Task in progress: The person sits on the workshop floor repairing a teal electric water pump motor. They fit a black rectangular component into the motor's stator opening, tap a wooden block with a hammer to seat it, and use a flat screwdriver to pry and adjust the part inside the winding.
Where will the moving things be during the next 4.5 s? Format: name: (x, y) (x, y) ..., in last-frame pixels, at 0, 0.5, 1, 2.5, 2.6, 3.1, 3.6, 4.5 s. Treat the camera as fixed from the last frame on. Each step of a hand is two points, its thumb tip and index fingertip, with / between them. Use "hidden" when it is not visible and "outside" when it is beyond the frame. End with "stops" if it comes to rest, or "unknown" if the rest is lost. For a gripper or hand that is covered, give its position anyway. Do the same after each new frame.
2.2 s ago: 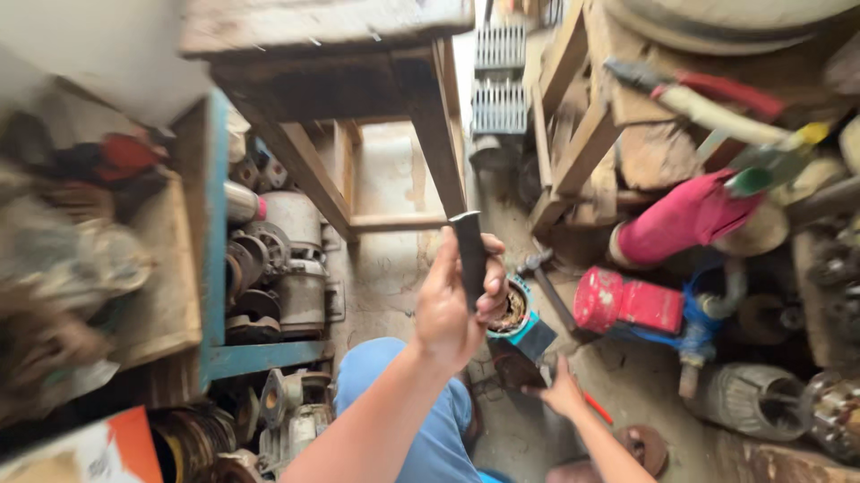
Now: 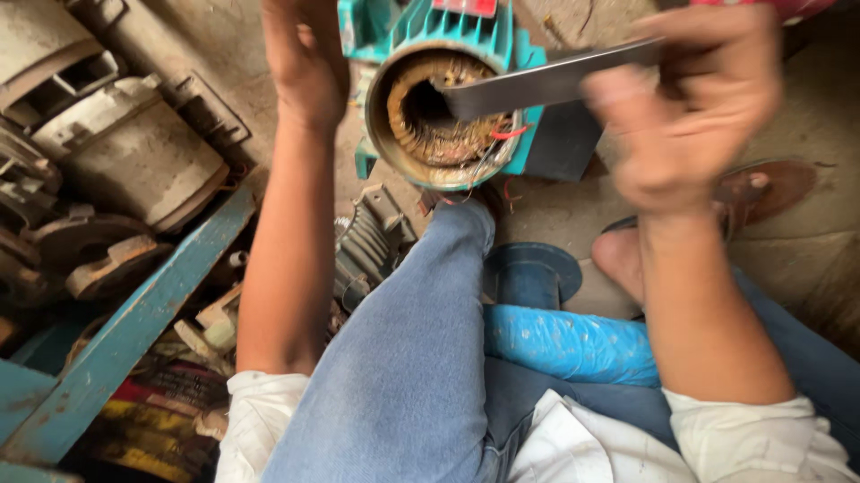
teal electric pump motor: (450, 105) (475, 91) (453, 102) (408, 129) (409, 127) (425, 121) (439, 112) (426, 86)
flat black metal bar: (554, 79) (661, 84) hidden (421, 128) (422, 129) (431, 124) (432, 117) (453, 114)
right hand: (608, 79)/(654, 44) (692, 48)/(712, 26) (632, 40)/(642, 28) (458, 143)/(470, 109) (460, 146)/(471, 111) (480, 143)/(497, 100) (489, 140)/(513, 96) (492, 131)/(502, 96)

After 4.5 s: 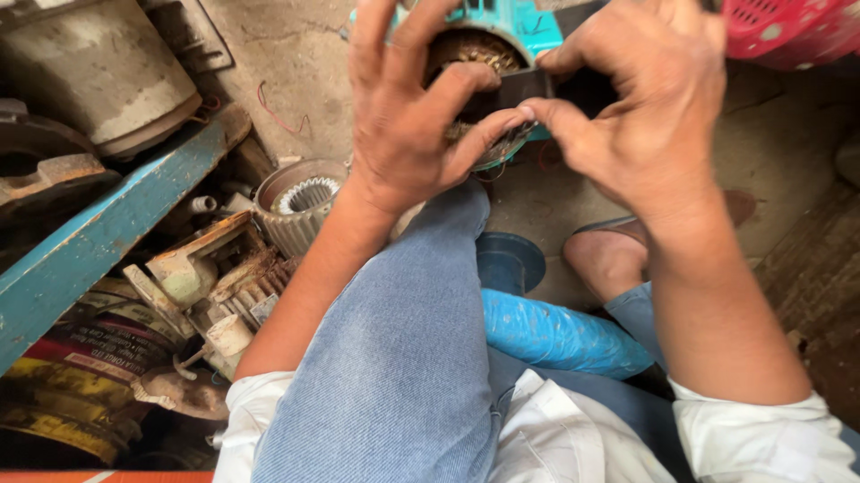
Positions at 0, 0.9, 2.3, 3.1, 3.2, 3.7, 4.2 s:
teal electric pump motor: (481, 56) (493, 61) (497, 51) (502, 52) (508, 58) (500, 59) (492, 67)
flat black metal bar: (511, 90) (512, 43) (503, 51) (508, 46) (509, 56) (505, 67) (499, 75)
wooden-handled hammer: outside outside outside outside outside (774, 147) (685, 140)
left hand: (505, 108)/(461, 81) (524, 52)/(482, 10) (509, 62)/(480, 30) (526, 58)/(498, 7) (525, 62)/(497, 7) (507, 80)/(475, 45) (495, 86)/(471, 57)
right hand: (543, 114)/(568, 82) (526, 28)/outside outside (857, 43)/(778, 38) (793, 99)/(714, 100) (724, 159)/(643, 163) (577, 112)/(580, 114)

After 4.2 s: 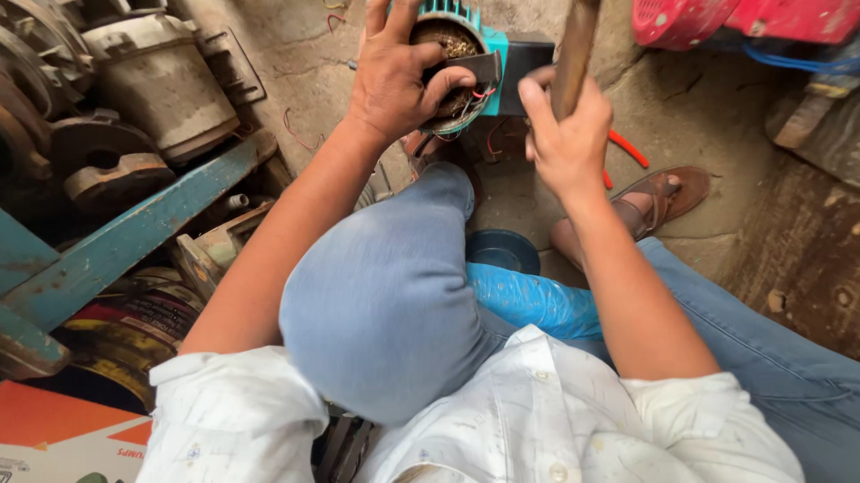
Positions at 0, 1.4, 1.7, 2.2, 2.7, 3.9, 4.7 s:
teal electric pump motor: (461, 64) (435, 76) (435, 76) (442, 78) (438, 60) (472, 60) (476, 61)
flat black metal bar: (466, 70) (449, 87) (449, 87) (451, 86) (444, 66) (483, 67) (486, 68)
wooden-handled hammer: (575, 54) (498, 64) (498, 68) (485, 52) (469, 22) (619, 103) (605, 94)
left hand: (465, 80)/(446, 62) (287, 58)/(339, 45) (306, 49)/(347, 37) (460, 100)/(434, 77) (443, 65)/(434, 49) (467, 62)/(450, 57) (467, 64)/(448, 61)
right hand: (527, 87)/(532, 92) (483, 93)/(500, 95) (480, 92)/(499, 96) (476, 99)/(496, 97) (457, 70)/(475, 48) (583, 148)/(558, 155) (586, 135)/(568, 145)

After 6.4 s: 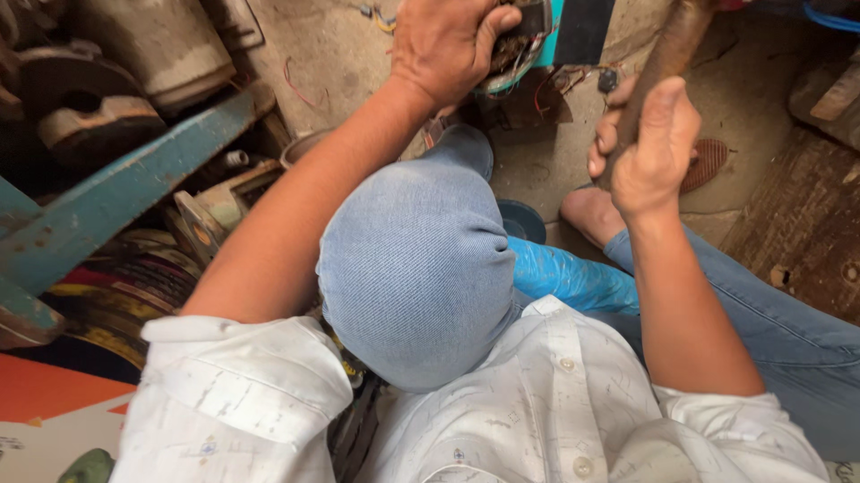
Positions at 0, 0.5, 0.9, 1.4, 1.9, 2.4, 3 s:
teal electric pump motor: (527, 40) (521, 57) (534, 46) (530, 51) (534, 44) (528, 43) (516, 21)
wooden-handled hammer: (665, 67) hidden hidden hidden hidden (819, 180) (833, 164)
left hand: (514, 14)/(498, 13) (499, 24)/(484, 45) (523, 21)/(508, 24) (521, 15)/(508, 20) (520, 13)/(511, 13) (519, 24)/(485, 35) (513, 22)/(483, 26)
right hand: (670, 80)/(612, 100) outside/(781, 91) (854, 97)/(772, 117) outside/(826, 130) outside/(829, 137) outside/(803, 129) (858, 196)/(756, 198)

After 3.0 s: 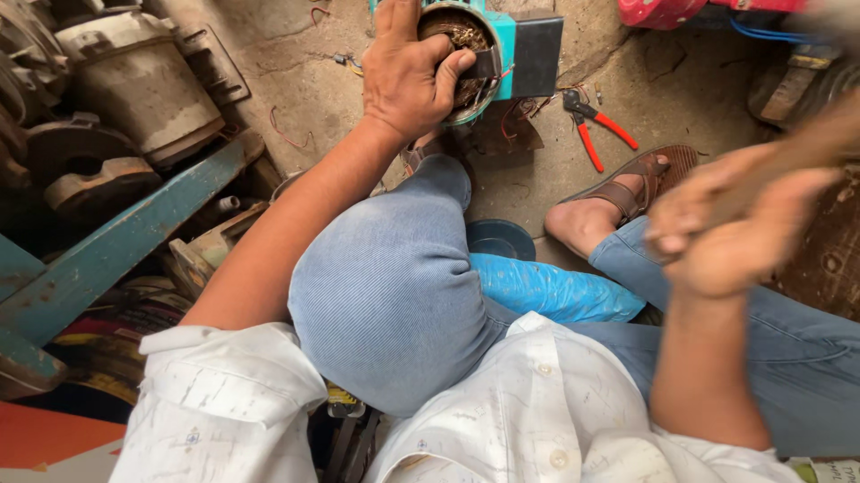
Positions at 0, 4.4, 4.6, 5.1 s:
teal electric pump motor: (473, 56) (498, 77) (481, 62) (463, 54)
flat black metal bar: (481, 63) (487, 64) (480, 66) (455, 53)
wooden-handled hammer: (779, 161) hidden (585, 113) (637, 153)
left hand: (470, 58)/(443, 63) (484, 48)/(470, 55) (477, 54)/(462, 47) (371, 27)/outside

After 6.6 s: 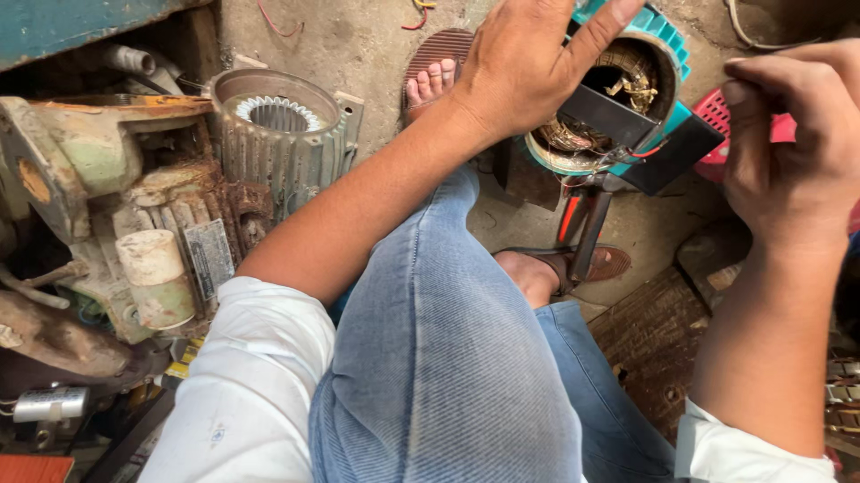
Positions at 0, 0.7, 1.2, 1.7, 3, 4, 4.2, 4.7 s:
teal electric pump motor: (611, 101) (599, 100) (591, 100) (547, 110) (500, 82) (499, 89) (533, 89) (532, 93)
flat black metal bar: (607, 115) (608, 111) (607, 149) hidden (633, 217) (674, 160) (684, 147) (622, 119)
right hand: (669, 119)/(709, 71) (614, 146)/(651, 118) (649, 192)/(689, 170) (690, 204)/(669, 195) (687, 217)/(654, 212) (776, 109)/(770, 121) (669, 147)/(691, 155) (607, 133)/(635, 148)

